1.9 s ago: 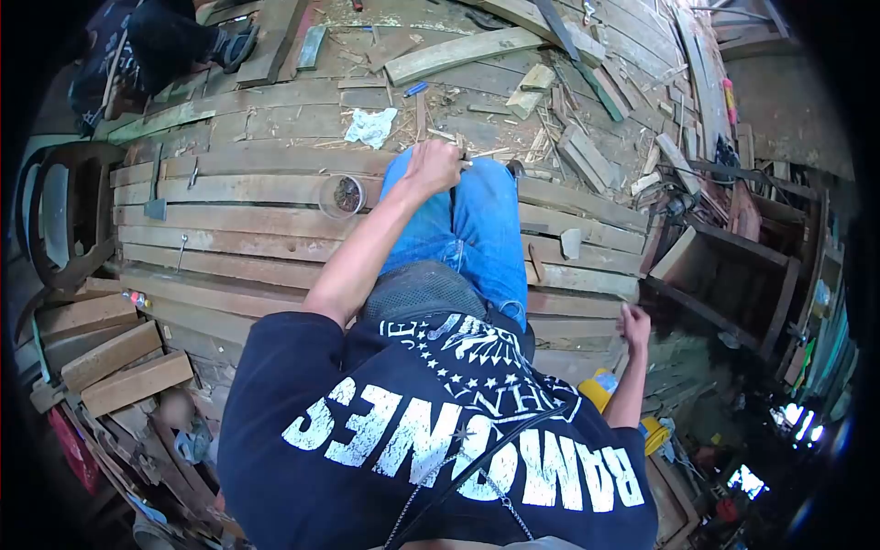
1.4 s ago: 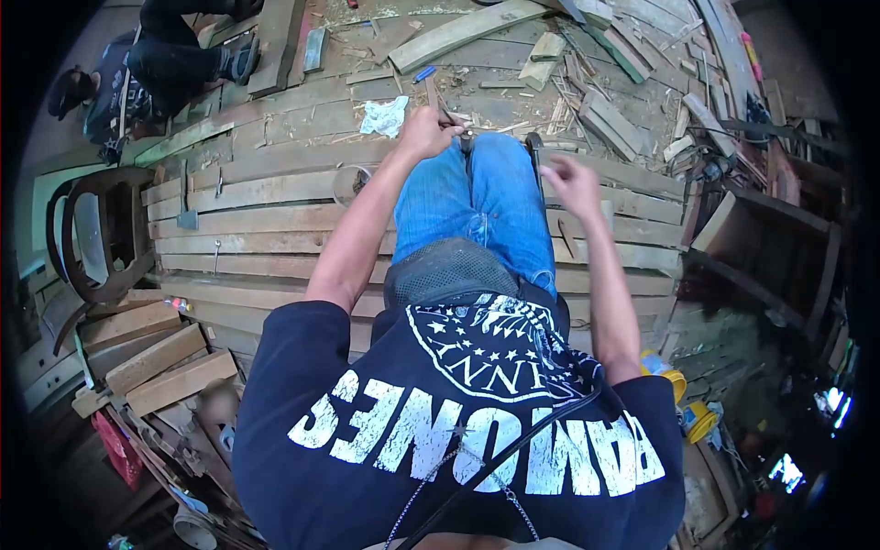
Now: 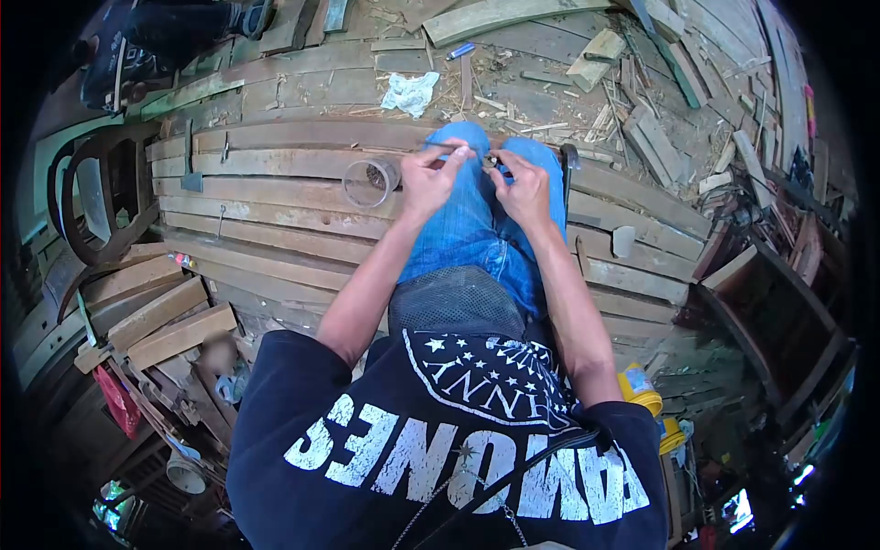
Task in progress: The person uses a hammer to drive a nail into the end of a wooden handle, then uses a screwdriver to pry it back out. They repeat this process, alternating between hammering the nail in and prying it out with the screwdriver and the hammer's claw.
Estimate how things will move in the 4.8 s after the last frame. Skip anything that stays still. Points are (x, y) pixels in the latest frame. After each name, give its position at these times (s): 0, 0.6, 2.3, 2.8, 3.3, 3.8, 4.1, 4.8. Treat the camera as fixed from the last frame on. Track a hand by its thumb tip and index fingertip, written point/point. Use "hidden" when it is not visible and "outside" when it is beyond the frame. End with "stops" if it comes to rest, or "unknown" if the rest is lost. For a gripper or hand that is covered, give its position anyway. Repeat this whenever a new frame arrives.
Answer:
claw hammer with black grip: (569, 168) (569, 168) (569, 168) (569, 168) (569, 168) (569, 168) (569, 168) (568, 190)
wooden handle with brass ferrule: (491, 162) (489, 165) (488, 165) (486, 162) (501, 176) (508, 176) (507, 174) (506, 168)
left hand: (465, 153)/(468, 148) (476, 161)/(475, 158) (481, 157)/(480, 152) (484, 162)/(483, 155) (488, 175)/(487, 174) (488, 177)/(500, 172) (482, 179)/(496, 170) (484, 171)/(503, 166)
right hand: (492, 170)/(495, 153) (493, 172)/(495, 153) (494, 170)/(494, 153) (494, 171)/(496, 154) (503, 177)/(501, 158) (507, 179)/(499, 163) (526, 176)/(534, 160) (559, 200)/(567, 201)

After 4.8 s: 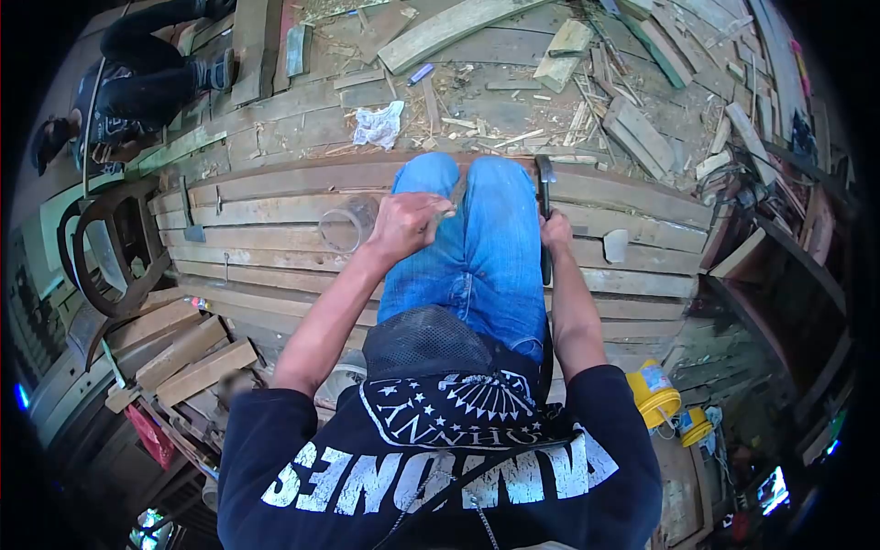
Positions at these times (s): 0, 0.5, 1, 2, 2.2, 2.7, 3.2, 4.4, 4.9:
claw hammer with black grip: (546, 203) (582, 209) (536, 259) (497, 275) (514, 269) (535, 264) (589, 388) outside outside
left hand: (432, 215)/(448, 207) (445, 215)/(455, 211) (450, 215)/(458, 213) (440, 218)/(451, 212) (439, 216)/(446, 211) (447, 218)/(448, 211) stops
right hand: (538, 215)/(548, 214) (573, 224)/(577, 232) (543, 299)/(554, 303) (506, 310)/(523, 308) (517, 309)/(531, 305) (536, 308)/(550, 313) (529, 434)/(553, 395) unknown

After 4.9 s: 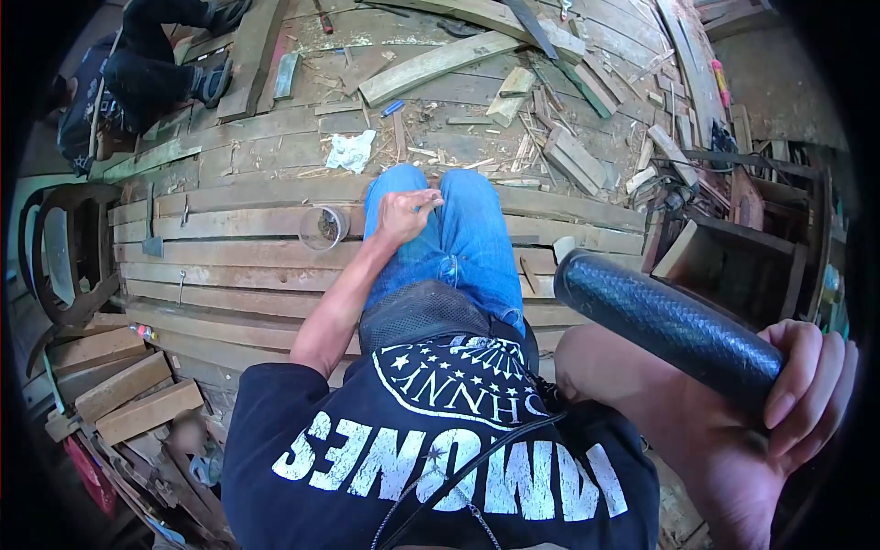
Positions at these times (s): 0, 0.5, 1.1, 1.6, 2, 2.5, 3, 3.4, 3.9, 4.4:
claw hammer with black grip: (681, 330) (678, 331) (690, 272) (664, 234) (627, 181) (598, 173) (570, 175) (511, 190) (517, 186) (505, 193)
wooden handle with brass ferrule: hidden (441, 196) (432, 182) stops
long dark metal nail: hidden hidden (419, 182) (383, 132) (412, 162) (419, 163) (423, 175) (419, 167) (424, 167) (431, 173)
left hand: (439, 200)/(438, 198) (446, 193)/(441, 188) (434, 179)/(432, 174) (400, 136)/(408, 137) (426, 168)/(427, 165) (429, 169)/(430, 165) (434, 174)/(434, 171) stops

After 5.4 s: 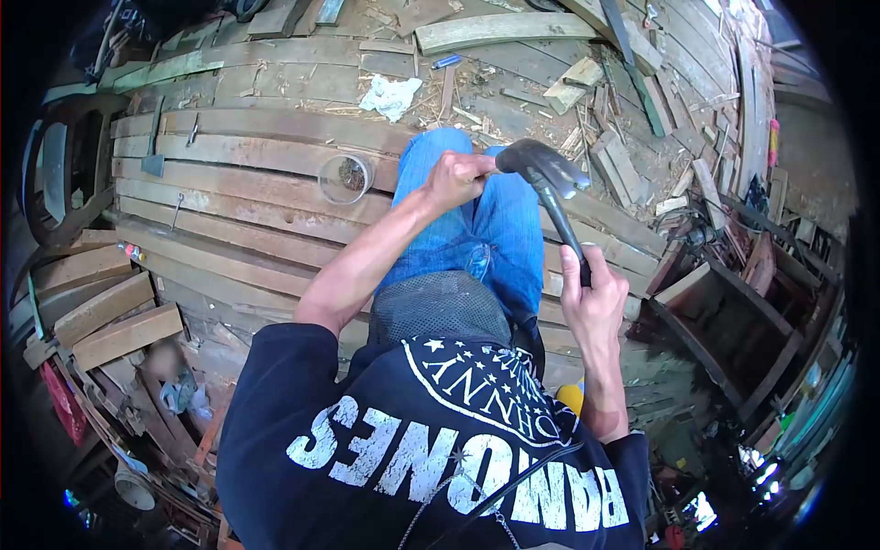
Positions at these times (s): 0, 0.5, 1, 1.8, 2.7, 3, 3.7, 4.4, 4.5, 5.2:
claw hammer with black grip: (557, 217) (559, 219) (583, 214) (574, 210) (580, 225) (590, 216) (566, 239) (559, 255) (560, 251) (562, 247)
long dark metal nail: hidden hidden (477, 151) (469, 138) (449, 160) (442, 154) hidden hidden hidden (443, 85)
left hand: (486, 172)/(498, 167) (483, 172)/(494, 171) (483, 157)/(486, 153) (479, 146)/(481, 143) (465, 166)/(464, 162) (459, 155)/(457, 153) (458, 107)/(454, 108) (459, 87)/(449, 83) (459, 87)/(449, 83) (451, 86)/(442, 85)
right hand: (567, 251)/(578, 257) (566, 252)/(578, 259) (584, 252)/(588, 257) (579, 246)/(580, 255) (585, 256)/(586, 270) (593, 248)/(594, 266) (562, 253)/(566, 268) (555, 267)/(556, 284) (556, 264)/(558, 281) (558, 258)/(560, 276)

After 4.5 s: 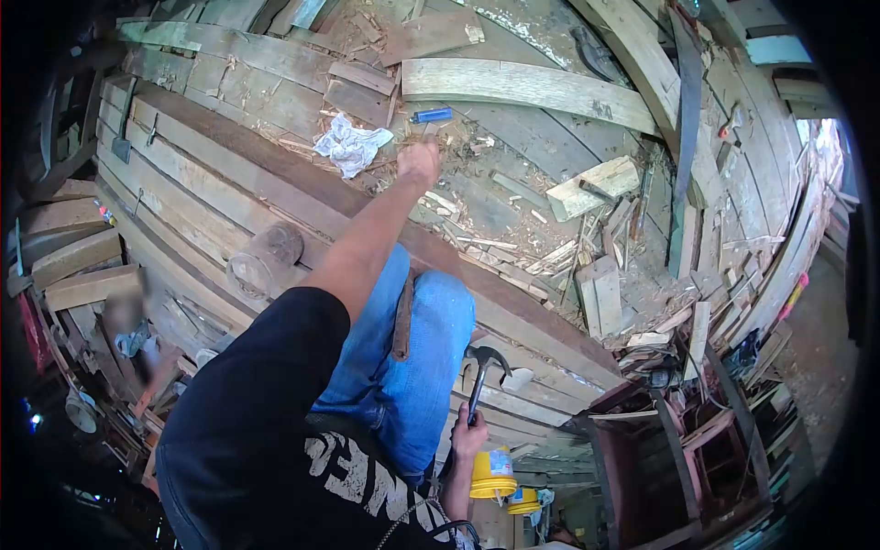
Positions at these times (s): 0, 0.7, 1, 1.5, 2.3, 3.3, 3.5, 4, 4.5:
claw hammer with black grip: (477, 389) (478, 391) (474, 396) (467, 412) (464, 415) (471, 423) (467, 423) (468, 454) (425, 475)
long dark metal nail: hidden (404, 164) (376, 197) (348, 357) (359, 376) (365, 386) (369, 385) hidden hidden
left hand: (437, 157)/(428, 144) (412, 168)/(403, 162) (396, 201)/(386, 189) (359, 364)/(351, 357) (372, 380)/(364, 370) (378, 393)/(380, 390) (380, 392)/(383, 389) (378, 391)/(384, 400) (371, 389)/(382, 403)
right hand: (465, 405)/(461, 417) (465, 405)/(464, 416) (460, 411)/(462, 418) (454, 426)/(457, 430) (449, 430)/(455, 433) (456, 437)/(457, 442) (453, 437)/(454, 444) (452, 477)/(452, 474) (419, 495)/(429, 493)

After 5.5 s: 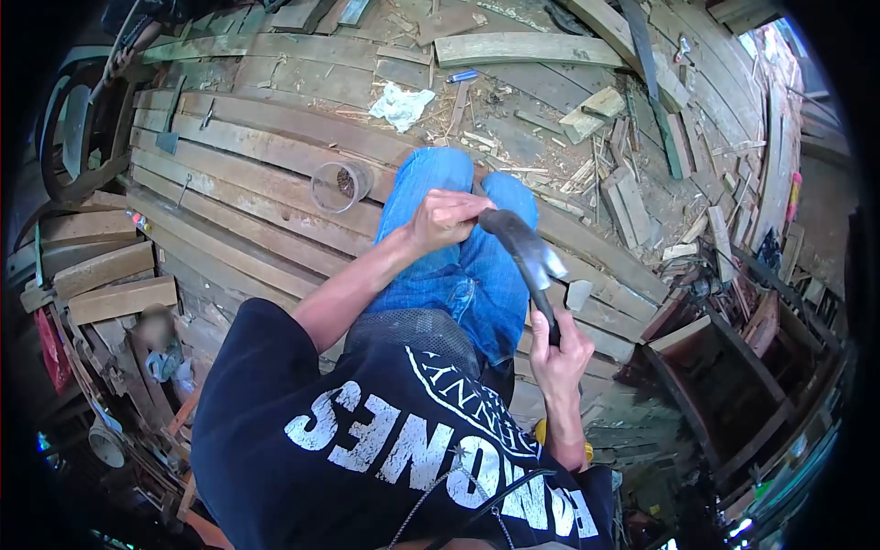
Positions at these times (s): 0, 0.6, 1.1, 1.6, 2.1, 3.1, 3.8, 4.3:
claw hammer with black grip: (533, 279) (572, 271) (574, 262) (577, 268) (577, 266) (571, 236) (570, 238) (555, 245)
wooden handle with brass ferrule: (488, 190) (488, 190) (488, 190) (498, 175) hidden hidden hidden hidden
long dark metal nail: hidden (475, 170) (465, 147) (477, 160) (490, 175) (496, 185) (502, 188) hidden
left hand: (483, 212)/(490, 208) (486, 176)/(490, 173) (474, 147)/(479, 146) (488, 176)/(496, 175) (525, 184)/(510, 190) (512, 188)/(513, 187) (510, 192)/(512, 191) (516, 196)/(500, 194)
right hand: (536, 313)/(549, 311) (565, 304)/(567, 309) (566, 298)/(565, 304) (571, 301)/(571, 309) (571, 296)/(567, 305) (567, 265)/(572, 266) (560, 270)/(572, 271) (546, 280)/(556, 286)

